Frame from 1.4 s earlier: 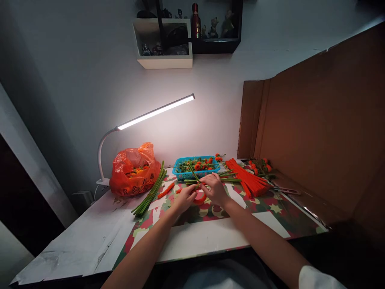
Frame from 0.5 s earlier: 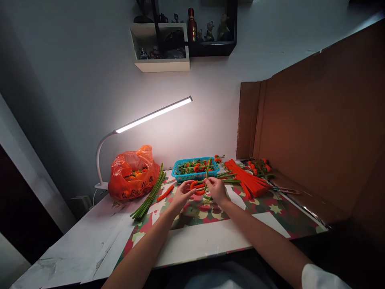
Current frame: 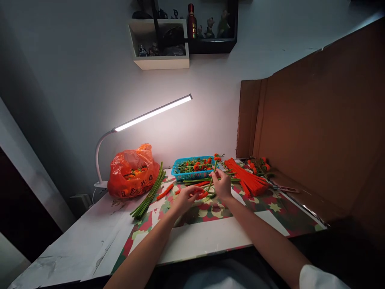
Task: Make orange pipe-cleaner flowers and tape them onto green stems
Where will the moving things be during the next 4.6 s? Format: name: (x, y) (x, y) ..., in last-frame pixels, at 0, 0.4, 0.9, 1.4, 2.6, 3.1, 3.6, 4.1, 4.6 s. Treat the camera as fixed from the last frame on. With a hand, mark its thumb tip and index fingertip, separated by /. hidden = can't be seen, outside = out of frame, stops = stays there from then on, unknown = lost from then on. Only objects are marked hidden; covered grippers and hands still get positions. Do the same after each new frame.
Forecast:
green stem with orange pipe-cleaner flower: (210, 185) (198, 188) stops
left hand: (200, 192)/(203, 190) (194, 184)/(196, 183) (193, 184)/(195, 183) (193, 184)/(195, 184) (192, 184)/(193, 184) (195, 186)/(197, 186) (195, 186)/(195, 184) (196, 185)/(195, 182) (193, 184)/(193, 183)
right hand: (212, 172)/(209, 174) (204, 183)/(199, 182) (206, 186)/(202, 185) (207, 186)/(202, 186) (205, 187)/(200, 186) (205, 187)/(200, 189) (203, 184)/(201, 184) (202, 183)/(202, 184) (205, 181)/(203, 184)

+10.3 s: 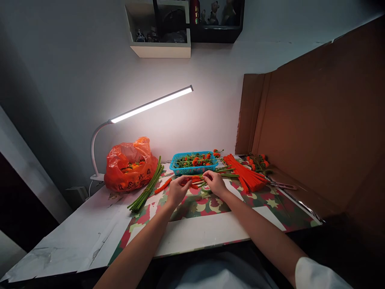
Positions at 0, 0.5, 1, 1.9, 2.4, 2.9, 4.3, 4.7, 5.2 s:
left hand: (193, 181)/(194, 179) (194, 183)/(196, 182) (193, 180)/(194, 179) (193, 184)/(194, 182) (192, 181)/(193, 181) (192, 183)/(194, 182) (191, 180)/(191, 177) (191, 177)/(191, 178) (187, 175)/(187, 177)

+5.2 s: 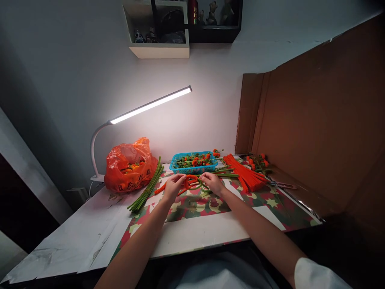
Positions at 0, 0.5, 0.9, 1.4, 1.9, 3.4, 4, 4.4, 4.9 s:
green stem with orange pipe-cleaner flower: (192, 181) (189, 181) (192, 183) (191, 198) (191, 196) (196, 192) stops
left hand: (187, 176)/(187, 177) (179, 172)/(178, 174) (177, 172)/(177, 174) (194, 182)/(201, 194) (196, 184)/(201, 193) (197, 182)/(199, 192) (196, 182)/(201, 189) stops
right hand: (199, 176)/(201, 182) (196, 180)/(205, 188) (198, 178)/(206, 186) (194, 185)/(202, 192) (196, 179)/(198, 186) (205, 168)/(209, 176) (201, 174)/(202, 178) (196, 180)/(199, 184) (200, 173)/(203, 178)

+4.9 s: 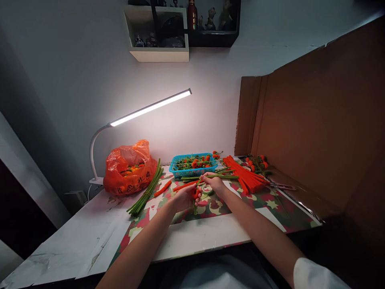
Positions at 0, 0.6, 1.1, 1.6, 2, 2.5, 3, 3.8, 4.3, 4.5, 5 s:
green stem with orange pipe-cleaner flower: (197, 193) (198, 191) (197, 191) (194, 188) (198, 182) (202, 182) (200, 186) (198, 190) (198, 187) (196, 184) (194, 181)
left hand: (198, 184)/(201, 191) (199, 185)/(202, 191) (198, 184)/(202, 191) (194, 181)/(198, 187) (199, 187)/(200, 191) (201, 190)/(203, 197) (198, 187)/(200, 188) (200, 187)/(200, 196) (199, 187)/(201, 187) (198, 186)/(197, 184) (192, 180)/(192, 179)
right hand: (200, 175)/(203, 180) (204, 172)/(205, 177) (205, 171)/(207, 176) (196, 182)/(196, 183) (202, 173)/(203, 175) (204, 171)/(204, 174) (198, 178)/(198, 180) (197, 178)/(201, 180) (200, 175)/(202, 178) (200, 177)/(201, 178) (196, 184)/(198, 185)

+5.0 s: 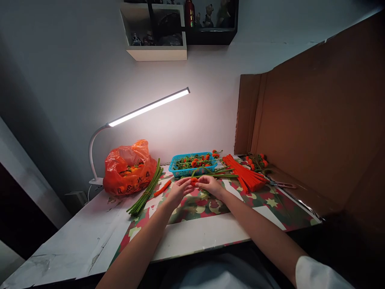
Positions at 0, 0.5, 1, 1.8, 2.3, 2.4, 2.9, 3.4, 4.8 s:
green stem with orange pipe-cleaner flower: (194, 181) (190, 180) (188, 181) (192, 181) (187, 180) (188, 180) (190, 179) (191, 179) (202, 183)
left hand: (192, 180)/(192, 179) (188, 177)/(188, 178) (184, 175)/(184, 176) (192, 181)/(190, 181) (184, 176)/(185, 177) (184, 176)/(185, 177) (188, 178)/(189, 176) (192, 180)/(192, 178) (202, 195)/(198, 185)
right hand: (195, 184)/(197, 185) (193, 187)/(196, 193) (191, 187)/(194, 194) (194, 184)/(198, 190) (194, 185)/(197, 191) (194, 185)/(198, 191) (193, 185)/(196, 191) (192, 184)/(197, 191) (201, 172)/(199, 178)

